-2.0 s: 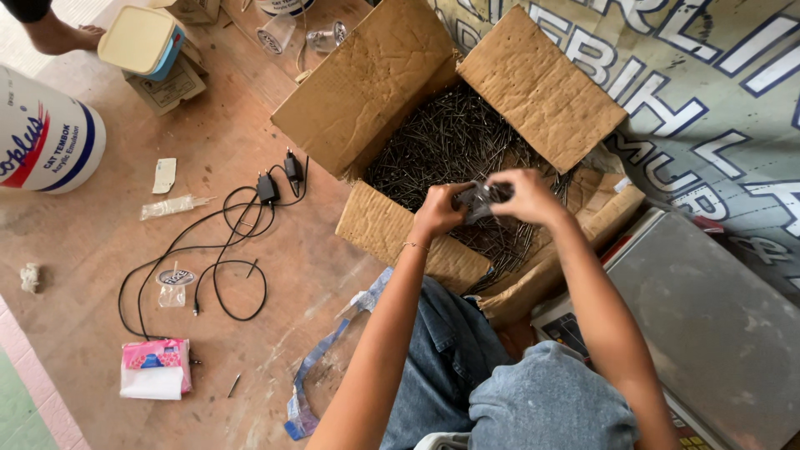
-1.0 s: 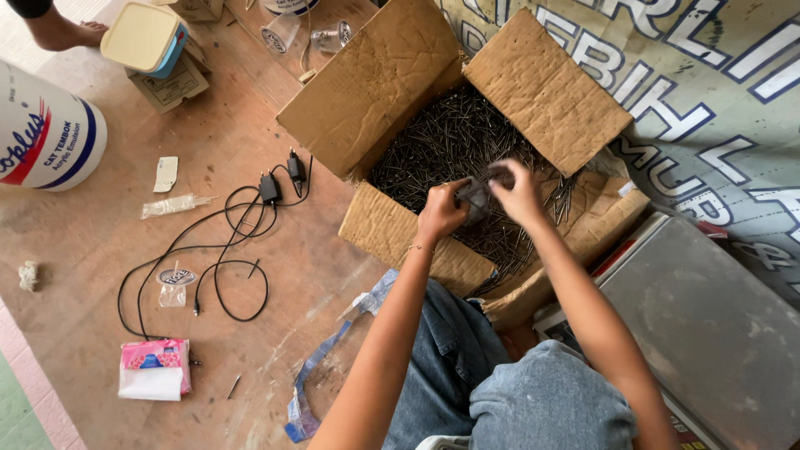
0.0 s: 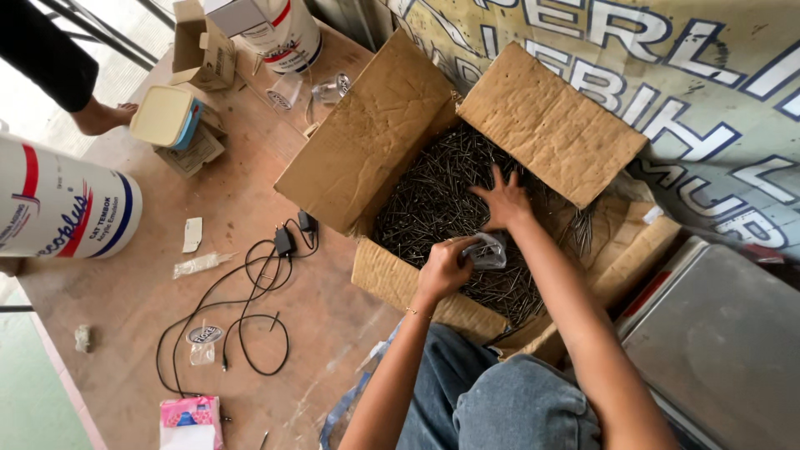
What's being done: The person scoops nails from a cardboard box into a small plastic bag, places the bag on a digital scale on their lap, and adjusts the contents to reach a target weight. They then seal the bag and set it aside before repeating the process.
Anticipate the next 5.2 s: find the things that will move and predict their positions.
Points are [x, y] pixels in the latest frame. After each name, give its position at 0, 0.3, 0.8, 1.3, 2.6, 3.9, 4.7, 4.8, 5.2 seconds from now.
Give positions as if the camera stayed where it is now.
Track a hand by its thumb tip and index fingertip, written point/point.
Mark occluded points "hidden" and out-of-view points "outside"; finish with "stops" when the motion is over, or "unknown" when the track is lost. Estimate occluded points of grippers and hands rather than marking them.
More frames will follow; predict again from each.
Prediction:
small clear plastic bag: [488, 252] [489, 253] [487, 260] [488, 260] [488, 258] [493, 274] [486, 265] stops
handful of metal nails: hidden hidden hidden [533, 240] [493, 248] hidden hidden hidden hidden
handful of metal nails: hidden hidden hidden hidden hidden hidden [539, 246] [539, 239] [491, 253]
left hand: [476, 262]/[489, 241] [482, 265]/[484, 242] [480, 261]/[491, 248] [480, 267]/[491, 240] [489, 271]/[491, 235] [487, 264]/[502, 253] [482, 268]/[488, 239] [485, 269]/[489, 240] [490, 272]/[491, 237]
right hand: [479, 240]/[469, 193] [474, 240]/[470, 198] [494, 243]/[480, 235] [523, 264]/[521, 244] [510, 259]/[495, 246] [520, 299]/[501, 260] [537, 274]/[544, 258] [543, 266]/[547, 246] [496, 278]/[494, 259]

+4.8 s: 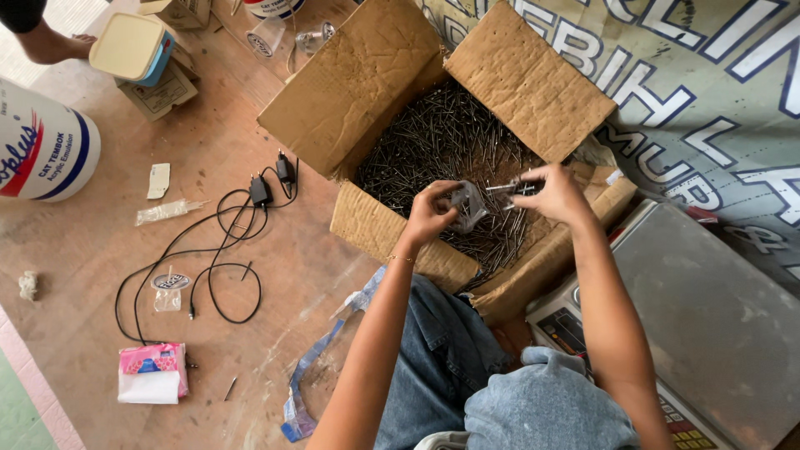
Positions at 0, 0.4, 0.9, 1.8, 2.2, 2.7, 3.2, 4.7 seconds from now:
handful of metal nails: [515, 188] [471, 197] hidden hidden hidden hidden hidden hidden
left hand: [464, 211]/[470, 183] [470, 212]/[472, 180] [466, 208]/[473, 173] [465, 208]/[477, 180] [468, 207]/[473, 178] [457, 209]/[469, 180] [458, 222]/[466, 192] [459, 226]/[473, 210]
right hand: [517, 212]/[522, 195] [474, 220]/[473, 204] [488, 194]/[478, 179] [486, 245]/[478, 214] [487, 235]/[485, 224] [467, 215]/[461, 195] [457, 173]/[453, 151] [419, 190]/[410, 175]

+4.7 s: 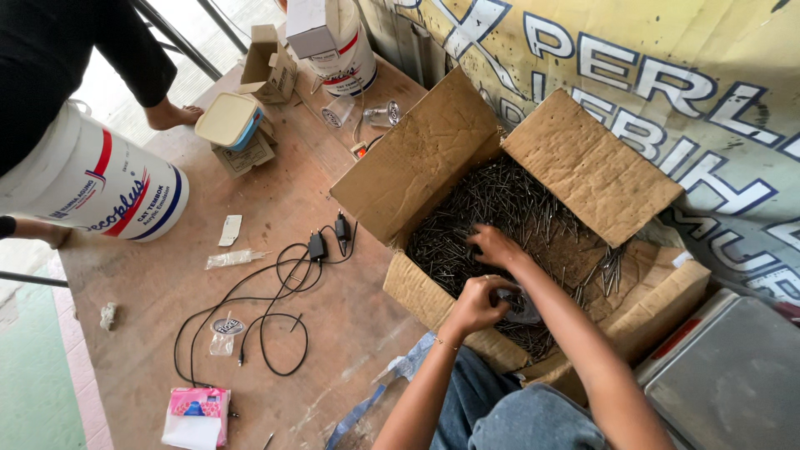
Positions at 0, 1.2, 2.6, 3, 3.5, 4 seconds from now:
small clear plastic bag: [518, 305] [513, 295] [513, 291] [513, 292] [526, 298] [515, 287]
left hand: [511, 310]/[527, 295] [510, 297]/[517, 268] [506, 293]/[518, 266] [506, 295]/[519, 267] [511, 290]/[527, 279] [510, 275]/[514, 253]
right hand: [470, 264]/[460, 249] [530, 302]/[518, 290] [518, 295]/[516, 287] [528, 299]/[528, 291] [548, 273]/[549, 281] [549, 338]/[532, 296]

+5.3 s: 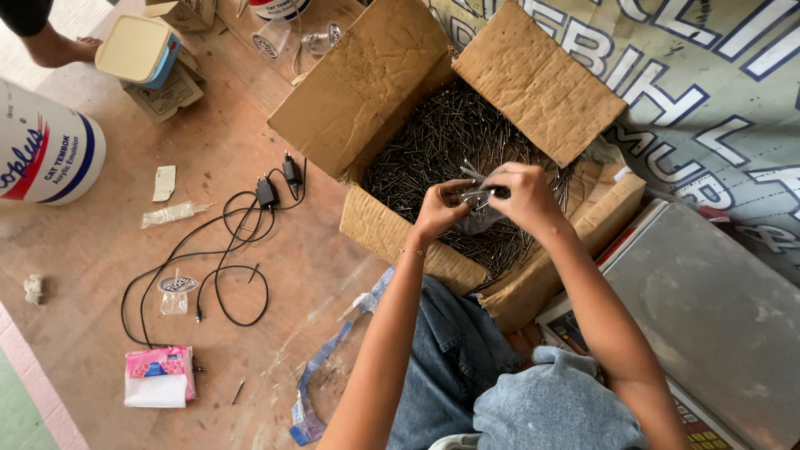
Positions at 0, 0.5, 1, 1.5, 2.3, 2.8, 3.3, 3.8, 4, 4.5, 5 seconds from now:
handful of metal nails: hidden hidden hidden hidden hidden hidden hidden hidden hidden [495, 170] [482, 194]
right hand: [488, 197]/[482, 190] [489, 204]/[484, 197] [481, 207]/[479, 199] [483, 205]/[488, 187] [498, 214]/[493, 208] [498, 198]/[492, 191] [471, 161]/[469, 142] [442, 192]/[416, 144] [440, 190]/[416, 153] [490, 187]/[487, 178] [498, 219]/[483, 209]

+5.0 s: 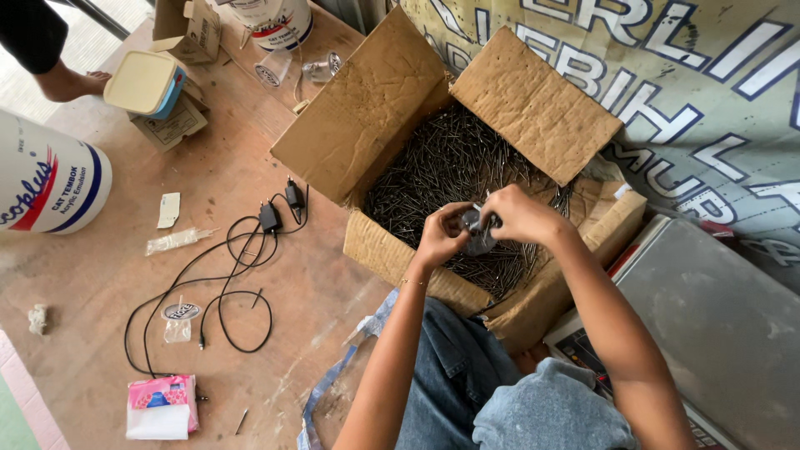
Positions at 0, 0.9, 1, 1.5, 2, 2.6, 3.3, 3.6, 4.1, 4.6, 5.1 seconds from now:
left hand: [475, 234]/[481, 203] [474, 233]/[482, 200] [473, 234]/[482, 200] [474, 231]/[481, 205] [471, 235]/[486, 212] [479, 237]/[495, 214] [474, 228]/[482, 199] [474, 229]/[482, 202] [471, 227]/[479, 202] [473, 227]/[485, 201] [473, 226]/[487, 198]
right hand: [498, 242]/[483, 232] [486, 230]/[476, 214] [488, 229]/[477, 212] [476, 232]/[464, 215] [475, 206]/[469, 190] [443, 216]/[453, 187] [492, 215]/[484, 208] [485, 227]/[479, 218] [473, 228]/[468, 216] [498, 233]/[490, 204] [495, 252]/[489, 215]

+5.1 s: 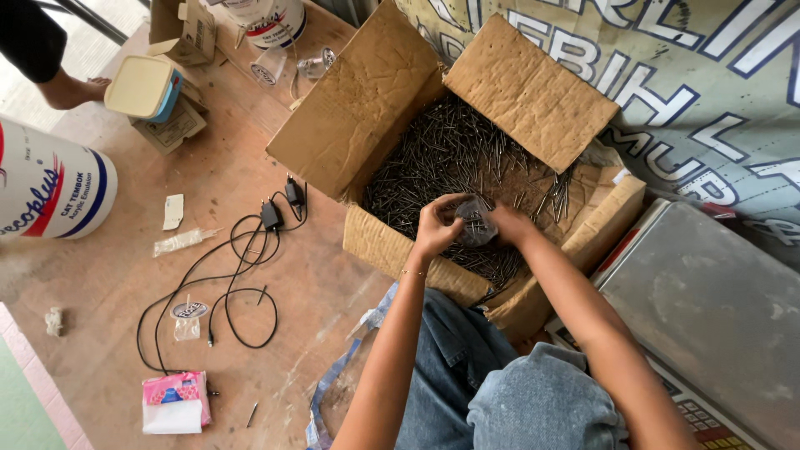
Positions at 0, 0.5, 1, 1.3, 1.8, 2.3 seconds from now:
small clear plastic bag: [474, 221] [473, 221] [471, 224] [470, 221] [482, 222] [574, 247]
handful of metal nails: hidden [510, 199] [472, 206] hidden hidden hidden
left hand: [467, 217]/[480, 188] [466, 217]/[480, 189] [467, 215]/[476, 188] [467, 214]/[478, 187] [479, 216]/[490, 200] [582, 226]/[595, 206]
right hand: [493, 242]/[486, 205] [516, 216]/[508, 200] [476, 217]/[468, 203] [492, 205]/[491, 187] [487, 224]/[484, 216] [610, 249]/[604, 236]

